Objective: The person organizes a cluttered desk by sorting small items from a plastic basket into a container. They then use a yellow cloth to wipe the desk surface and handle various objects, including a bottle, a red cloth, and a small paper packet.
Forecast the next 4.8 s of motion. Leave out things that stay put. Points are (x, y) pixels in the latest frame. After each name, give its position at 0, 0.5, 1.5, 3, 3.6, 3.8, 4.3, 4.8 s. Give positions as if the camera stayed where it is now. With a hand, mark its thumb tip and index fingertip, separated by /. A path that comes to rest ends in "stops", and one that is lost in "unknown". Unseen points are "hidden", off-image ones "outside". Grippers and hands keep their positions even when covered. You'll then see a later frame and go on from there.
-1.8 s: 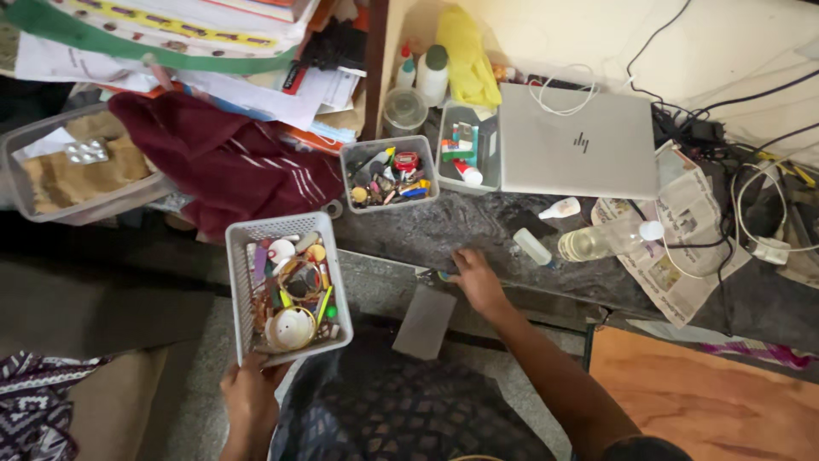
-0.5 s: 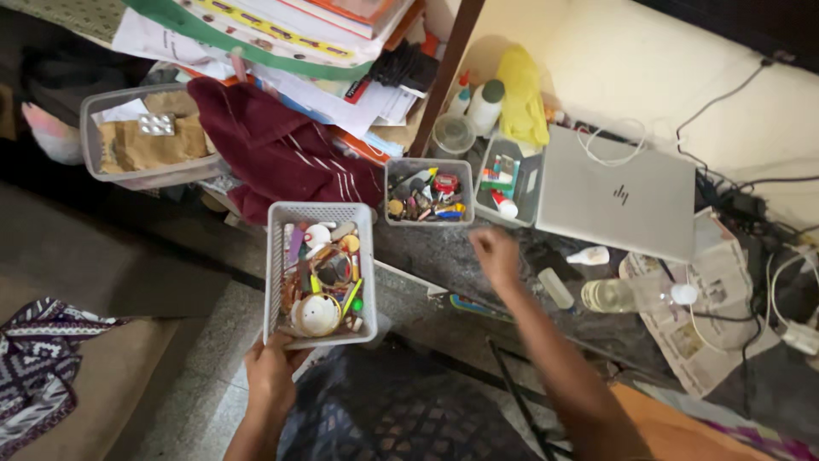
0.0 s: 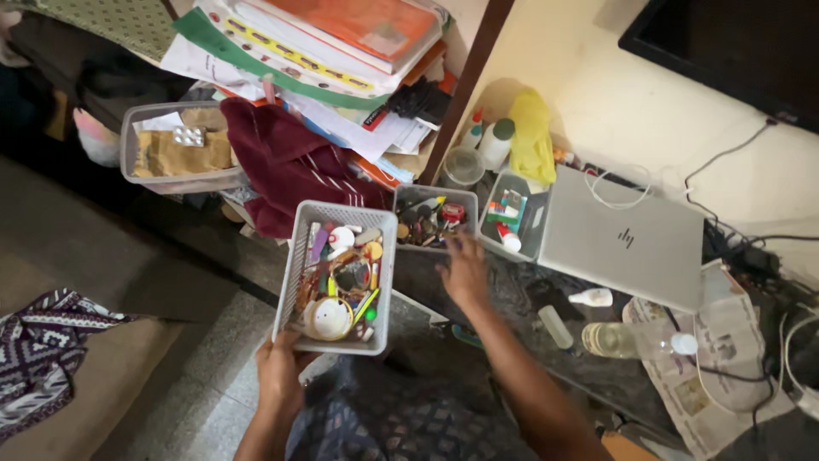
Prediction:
white plastic basket of small items: (337, 278) (326, 304) (408, 293) (376, 298) (359, 316) (360, 321) (367, 322) (368, 304)
clear container of assorted small items: (434, 219) (454, 245) (409, 285) (400, 292) (383, 308) (386, 313) (392, 309) (399, 291)
clear container with toothpaste tube: (514, 215) (514, 215) (514, 215) (433, 264) (408, 283) (404, 288) (407, 285) (405, 280)
small round clear cup: (463, 168) (463, 168) (463, 168) (463, 168) (455, 171) (459, 177) (458, 235) (400, 265)
left hand: (291, 332)/(303, 325) (265, 329)/(278, 330) (357, 290)/(359, 286) (349, 295)/(368, 291) (334, 302)/(351, 296) (335, 299)/(353, 291) (340, 291)/(355, 287) (351, 279)/(370, 271)
right hand: (439, 265)/(446, 237) (475, 284)/(468, 276) (491, 283)/(502, 258) (376, 303)/(385, 292) (445, 200)/(468, 166) (445, 199)/(468, 176) (457, 270)/(479, 241) (400, 301)/(413, 271)

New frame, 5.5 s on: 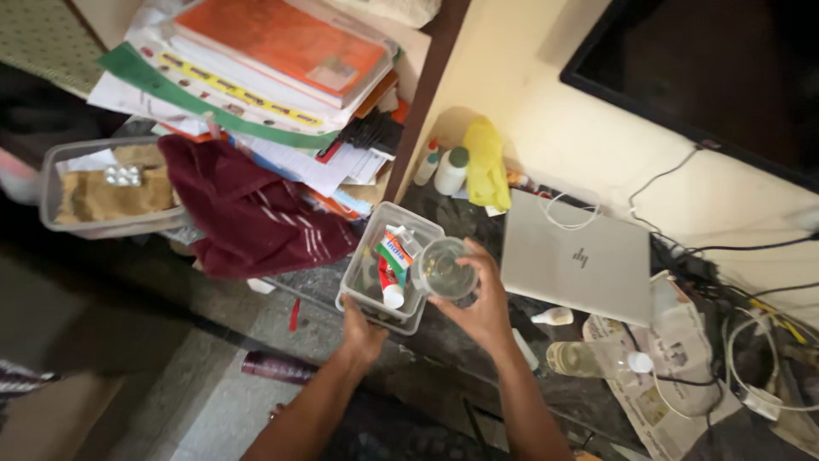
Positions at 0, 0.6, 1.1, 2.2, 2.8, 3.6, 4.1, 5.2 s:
white plastic basket of small items: (380, 301) (375, 288) (367, 272) (391, 294) (384, 299) stops
small round clear cup: (447, 269) (405, 246) (389, 244) (410, 264) stops
yellow plastic bag: (486, 164) (486, 164) (486, 164) (486, 164) (486, 164) (527, 155) (423, 254) (351, 324)
left hand: (346, 294)/(373, 287) (328, 296)/(343, 302) (342, 279)/(347, 252) (362, 308)/(352, 295) (342, 317)/(344, 296) (318, 278)/(319, 265) (420, 302)/(410, 241) (361, 344)/(361, 283)
right hand: (431, 298)/(460, 259) (395, 268)/(419, 230) (384, 268)/(411, 227) (422, 309)/(432, 297) (462, 263)/(476, 249) (591, 132)/(574, 141) (465, 282)/(439, 248) (353, 335)/(357, 315)

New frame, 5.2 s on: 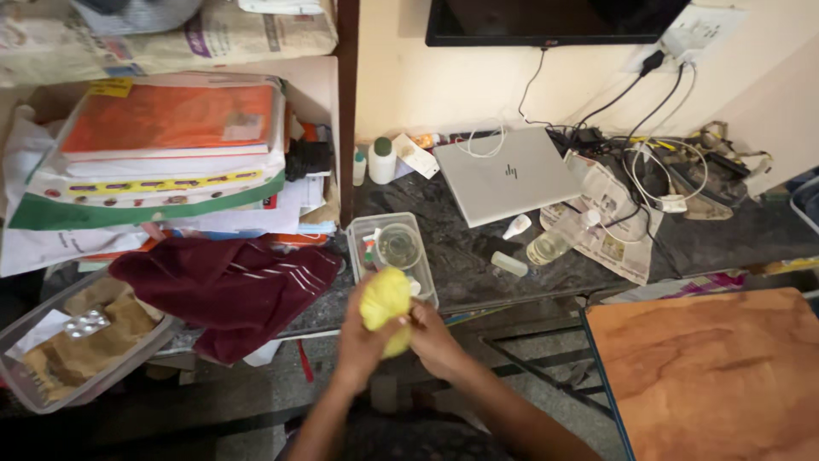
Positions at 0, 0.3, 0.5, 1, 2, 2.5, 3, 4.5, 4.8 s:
white plastic basket of small items: (388, 275) (388, 275) (388, 275) (415, 323) (671, 412) (690, 425) stops
clear container of assorted small items: (390, 276) (390, 276) (390, 276) (411, 310) (688, 406) (710, 422) (710, 422) hidden hidden
clear container with toothpaste tube: (390, 256) (390, 256) (390, 256) (415, 292) (718, 403) (734, 416) stops
yellow plastic bag: (386, 307) (334, 297) (312, 304) (350, 320) (595, 407) (558, 392) (429, 329) (411, 278) (399, 304)
silver HP laptop: (508, 174) (508, 174) (508, 174) (508, 174) (508, 174) (508, 174) (508, 174) (566, 175) (568, 183)
left hand: (402, 319)/(373, 275) (340, 298)/(331, 278) (315, 302)/(308, 286) (351, 318)/(343, 297) (593, 400)/(585, 378) (550, 378)/(553, 373) (417, 310)/(422, 312) (401, 263)/(403, 272) (387, 288)/(388, 294)
right hand: (390, 319)/(382, 305) (437, 290)/(430, 277) (444, 291)/(440, 295) (451, 336)/(454, 333) outside (623, 423)/(616, 409) (524, 351)/(520, 344) (477, 196)/(475, 188) (438, 190)/(429, 166)

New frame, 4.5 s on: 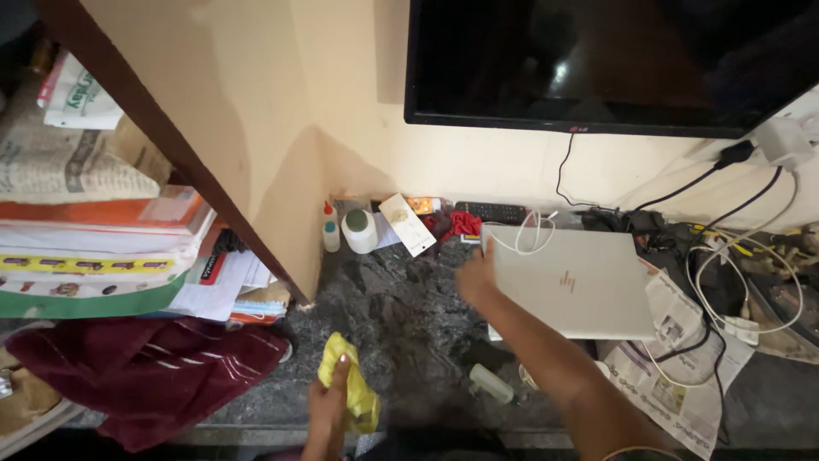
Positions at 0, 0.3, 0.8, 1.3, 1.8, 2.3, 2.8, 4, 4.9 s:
yellow plastic bag: (348, 382) (333, 408) (326, 406) (368, 421) outside outside outside (370, 412) outside
white paper packet: (407, 224) (405, 225) (411, 273) (486, 396) outside outside outside stops
small white glue bottle: (512, 340) (512, 340) (512, 340) (512, 340) (512, 340) (512, 340) (512, 340) hidden outside
silver HP laptop: (567, 282) (571, 300) stops
left hand: (343, 359)/(350, 365) (325, 384)/(331, 386) (321, 383)/(328, 389) (379, 403)/(381, 390) outside outside outside (379, 394)/(379, 376) outside
right hand: (464, 278)/(465, 267) (416, 267)/(411, 238) (435, 292)/(437, 285) (506, 432)/(518, 419) outside outside outside (491, 376)/(491, 354) outside

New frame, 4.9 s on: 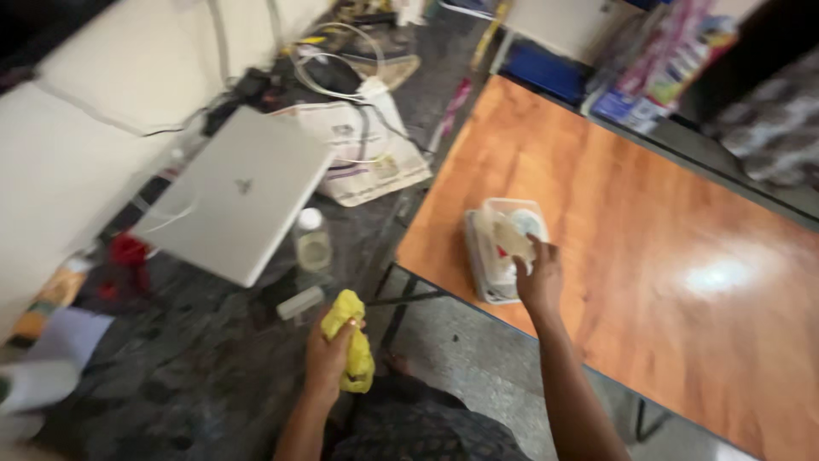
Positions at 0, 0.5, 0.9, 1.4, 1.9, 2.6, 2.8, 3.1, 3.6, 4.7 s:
yellow plastic bag: (349, 338) (223, 382) (210, 423) (212, 423) (216, 420) (312, 376) (324, 374) (286, 380) (436, 382) (459, 380)
small white glue bottle: (523, 260) hidden hidden hidden hidden hidden hidden hidden (506, 259) (506, 259)
red fabric scrunchie: (128, 251) (128, 251) (128, 251) (128, 251) (182, 326) (310, 333) (353, 329) (451, 301) (506, 338) (523, 282)
dark brown toy animal: (125, 284) (125, 284) (125, 284) (125, 284) (169, 305) (290, 293) (343, 267) (445, 239) (497, 275) (540, 242)
left hand: (353, 319)/(350, 308) (226, 389)/(187, 381) (216, 422)/(163, 415) (210, 426)/(164, 421) (208, 422)/(172, 415) (302, 369)/(303, 355) (305, 361)/(311, 349) (276, 362)/(293, 347) (453, 366)/(447, 362) (470, 361)/(465, 363)
right hand: (514, 254)/(525, 234) (305, 320)/(291, 301) (184, 334)/(169, 302) (143, 318)/(108, 264) (210, 299)/(196, 292) (324, 303)/(308, 293) (371, 287)/(358, 275) (459, 267)/(454, 257) (508, 294)/(502, 285) (527, 263)/(515, 259)

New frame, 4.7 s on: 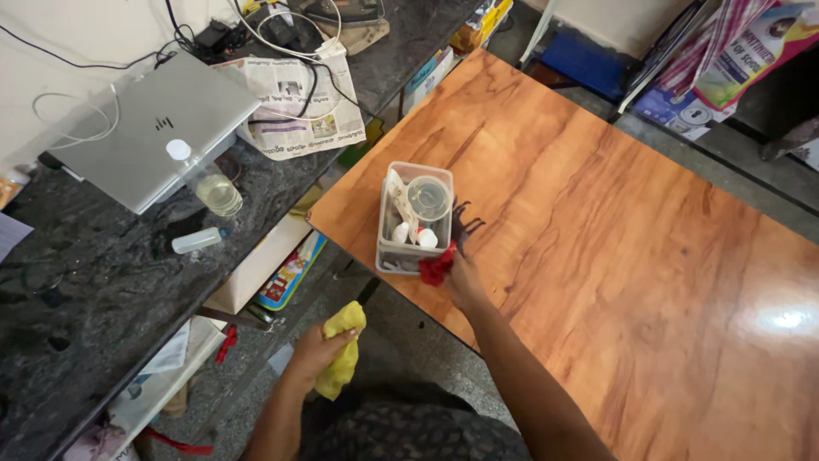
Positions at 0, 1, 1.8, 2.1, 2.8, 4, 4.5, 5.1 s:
yellow plastic bag: (340, 348) (319, 339) (221, 431) outside outside (146, 437) (120, 351) (39, 408)
dark brown toy animal: (462, 227) (516, 231) (313, 333) (267, 374) (239, 345) hidden hidden hidden
left hand: (355, 332)/(354, 334) (328, 320)/(329, 322) (208, 416)/(205, 415) outside outside (152, 413)/(119, 402) (134, 377)/(46, 369) (63, 397)/outside
right hand: (454, 249)/(445, 243) (506, 264)/(498, 260) (338, 316)/(336, 323) (291, 356)/(292, 367) (247, 346)/(249, 349) (123, 428)/(123, 423) (105, 354)/(115, 319) (86, 306)/(47, 296)

